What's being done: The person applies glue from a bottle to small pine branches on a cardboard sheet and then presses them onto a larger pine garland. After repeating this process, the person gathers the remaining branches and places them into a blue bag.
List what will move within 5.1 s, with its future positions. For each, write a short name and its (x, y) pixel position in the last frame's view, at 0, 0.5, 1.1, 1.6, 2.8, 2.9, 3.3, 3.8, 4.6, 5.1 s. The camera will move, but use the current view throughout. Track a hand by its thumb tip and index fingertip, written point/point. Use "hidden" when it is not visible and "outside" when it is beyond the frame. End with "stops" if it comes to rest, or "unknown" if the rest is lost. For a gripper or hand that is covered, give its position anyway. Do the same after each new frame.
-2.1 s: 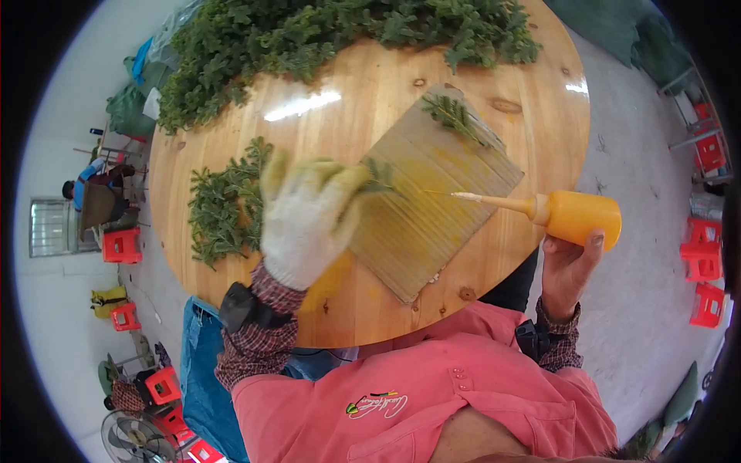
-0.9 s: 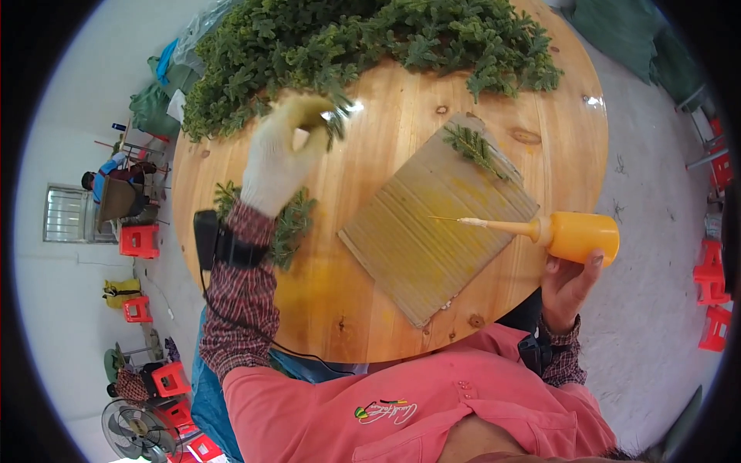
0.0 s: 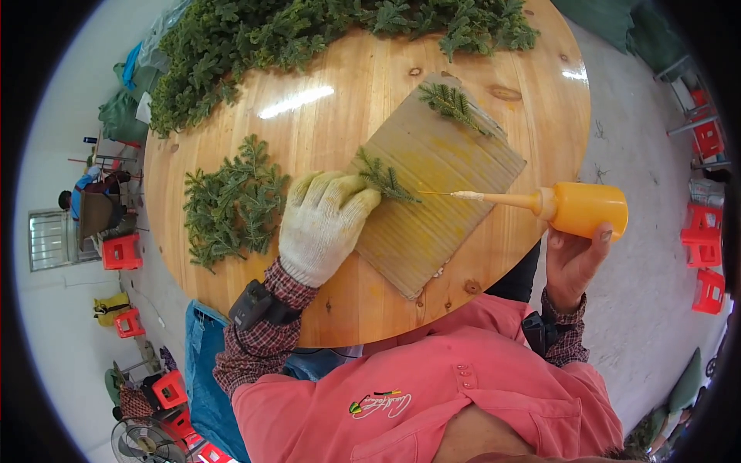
orange squeeze bottle with long nozzle: (582, 210) (578, 212) (530, 263) (496, 263) (509, 285) (514, 290) (530, 299) (593, 260) (590, 225) (602, 219)
small pine sprig: (384, 179) (388, 187) (392, 186) (393, 184) (395, 182) (397, 182) (396, 181) (409, 184) hidden hidden
left hand: (360, 204)/(373, 191) (364, 215)/(371, 195) (378, 222)/(383, 196) (382, 221)/(386, 195) (383, 220)/(387, 194) (382, 220)/(387, 193) (378, 216)/(388, 192) (386, 195)/(387, 158) (325, 79)/(312, 66) (373, 38)/(355, 34)
right hand: (609, 226)/(585, 192) (603, 233)/(578, 190) (495, 304)/(558, 219) (455, 298)/(525, 229) (465, 334)/(543, 254) (469, 337)/(547, 259) (485, 333)/(563, 265) (600, 298)/(602, 227) (609, 247)/(593, 199) (621, 241)/(606, 196)

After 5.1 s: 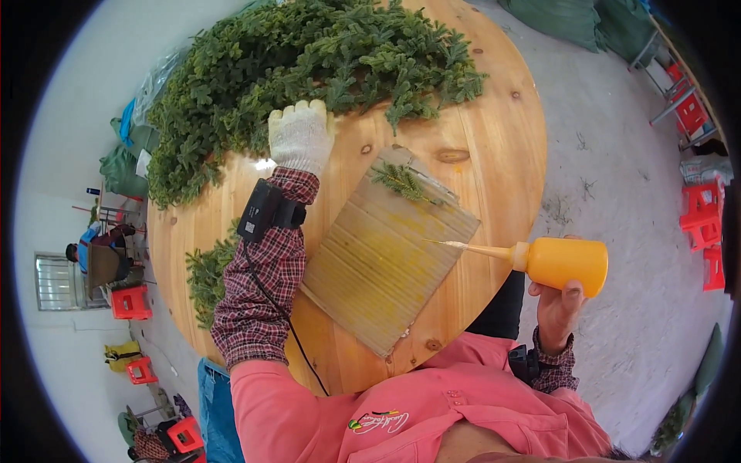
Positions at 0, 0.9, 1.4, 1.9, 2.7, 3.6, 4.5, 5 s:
orange squeeze bottle with long nozzle: (560, 263) (520, 294) (449, 340) (434, 346) (466, 374) (526, 191) (494, 143) (494, 143)
small pine sprig: hidden (364, 272) (376, 262) (376, 263) (378, 263) (323, 251) hidden hidden
small pine sprig: (401, 182) (401, 182) (401, 182) (401, 182) (401, 182) (401, 182) (382, 245) (371, 285)
left hand: (330, 114)/(314, 111) (361, 293)/(344, 271) (375, 279)/(352, 233) (378, 279)/(352, 231) (386, 287)/(349, 232) (319, 265)/(306, 248) (407, 193)/(409, 180) (379, 289)/(377, 279)
right hand: (577, 285)/(567, 235) (538, 315)/(536, 246) (434, 370)/(490, 299) (424, 382)/(482, 306) (455, 402)/(511, 333) (560, 187)/(524, 166) (527, 161)/(475, 166) (397, 291)/(402, 274)

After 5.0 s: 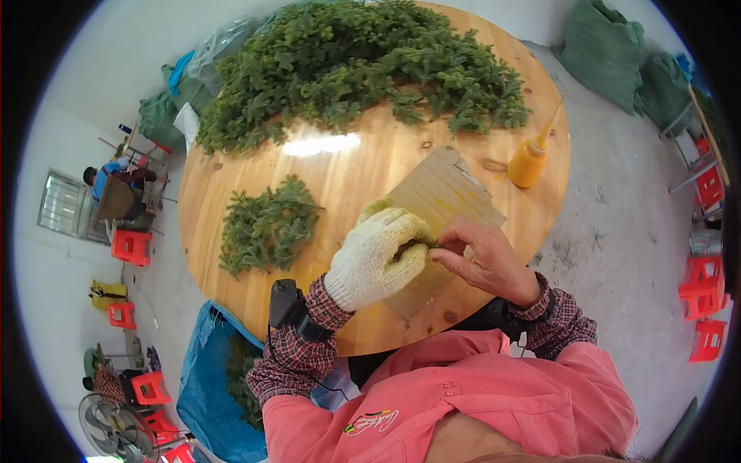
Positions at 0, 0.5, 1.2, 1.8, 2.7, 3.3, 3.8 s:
bunch of pine sprigs: (269, 227) (269, 227) (268, 228) (299, 216) (296, 182) (188, 280) (217, 356)
left hand: (423, 248)/(423, 239) (410, 314)/(406, 297) (291, 246)/(275, 212) (264, 227)/(237, 189) (287, 205)/(276, 184) (182, 290)/(179, 281) (206, 357)/(206, 345)
right hand: (434, 255)/(441, 244) (429, 309)/(438, 312) (544, 272)/(553, 271) (333, 235)/(324, 170) (373, 227)/(369, 203) (405, 245)/(397, 228) (405, 244)/(396, 228)

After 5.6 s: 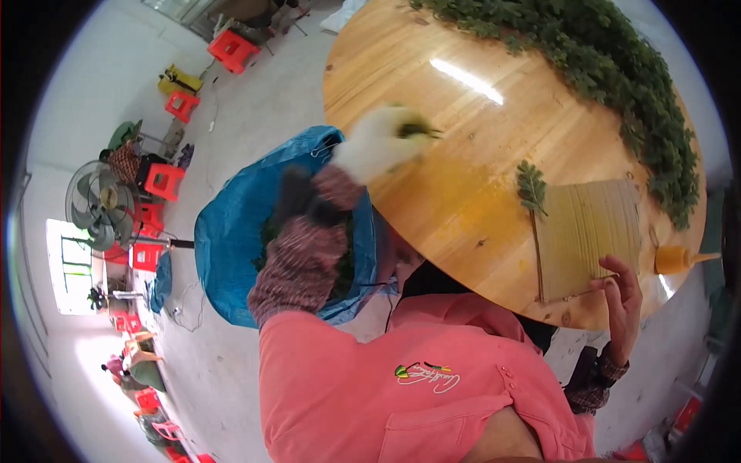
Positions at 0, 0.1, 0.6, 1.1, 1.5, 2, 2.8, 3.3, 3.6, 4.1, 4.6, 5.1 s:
orange squeeze bottle with long nozzle: (675, 259) (675, 259) (675, 259) (675, 259) (675, 259) (675, 259) (673, 262) (711, 217) (692, 145) (627, 98) (694, 229) (658, 322)
yellow-stained cardboard sheet: (585, 237) (585, 237) (585, 237) (585, 237) (585, 237) (551, 206) (553, 208) (553, 208) (553, 208) (553, 208) (560, 223) (572, 243)
small cluster of pine sprigs: (415, 130) (345, 137) hidden hidden hidden hidden hidden hidden hidden hidden hidden hidden
small pine sprig: (531, 188) (531, 188) (531, 188) (531, 188) (508, 186) hidden hidden hidden hidden hidden hidden hidden
large heap of pine sprigs: (602, 64) (602, 64) (602, 64) (602, 64) (602, 64) (602, 64) (602, 64) (602, 64) (664, 71) (614, 57) (602, 68) (602, 68)
left hand: (427, 146)/(430, 140) (346, 151)/(353, 138) (279, 225)/(264, 204) (452, 169)/(467, 135) (501, 182)/(520, 172) (297, 244)/(289, 227) (453, 116)/(449, 97) (484, 139)/(489, 123) (460, 144)/(465, 129) (489, 135)/(492, 120) (516, 200)/(539, 163) (563, 162)/(572, 150)
right hand: (609, 282)/(608, 260) (608, 280)/(607, 258) (605, 282)/(605, 260) (633, 308)/(637, 291) (631, 291)/(643, 284) (584, 274)/(606, 254) (657, 262)/(672, 257) (701, 207)/(706, 212) (680, 140)/(691, 144) (609, 103)/(618, 89) (681, 241)/(687, 226) (649, 345)/(651, 319)

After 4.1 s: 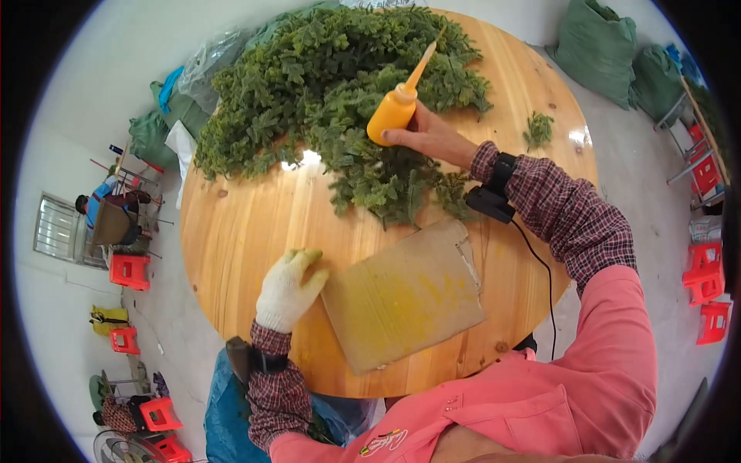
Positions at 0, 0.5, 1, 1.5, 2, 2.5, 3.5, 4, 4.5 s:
orange squeeze bottle with long nozzle: (394, 113) (556, 154) (591, 265) (523, 276) (545, 272) (595, 277) (585, 267) (570, 306) (534, 337)
yellow-stained cardboard sheet: (403, 294) (426, 290) (447, 294) stops
small pine sprig: hidden hidden hidden hidden (366, 244) (421, 305) (420, 294) (423, 296) (433, 281)
large heap of pine sprigs: (342, 104) (353, 158) stops
left hand: (321, 272)/(314, 255) (380, 304)/(371, 259) (392, 231)/(390, 213) (385, 203)/(383, 189) (350, 262)/(342, 249) (387, 319)/(389, 301) (404, 315)/(408, 303) (412, 317)/(420, 300) (421, 315)/(433, 293)
right hand: (386, 134)/(388, 102) (554, 171)/(551, 140) (603, 275)/(587, 249) (540, 265)/(505, 260) (556, 262)/(528, 242) (619, 283)/(596, 252) (605, 269)/(586, 242) (587, 330)/(573, 265) (523, 375)/(552, 294)

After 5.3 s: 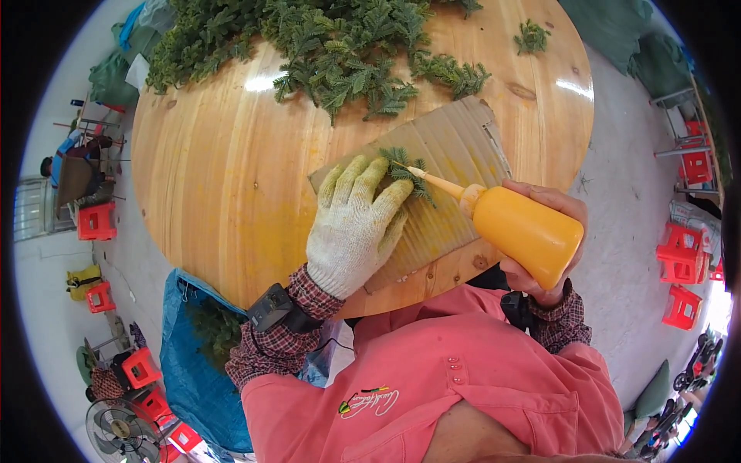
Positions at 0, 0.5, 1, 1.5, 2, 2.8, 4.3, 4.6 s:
orange squeeze bottle with long nozzle: (522, 231) (531, 235) (532, 222) (546, 232) (541, 228) (560, 264) (575, 209) (573, 208)
right hand: (490, 269)/(540, 191) (493, 264)/(548, 196) (503, 253)/(547, 181) (530, 266)/(558, 190) (510, 257)/(555, 192) (546, 291)/(577, 226) (595, 220)/(564, 197) (594, 220)/(564, 196)

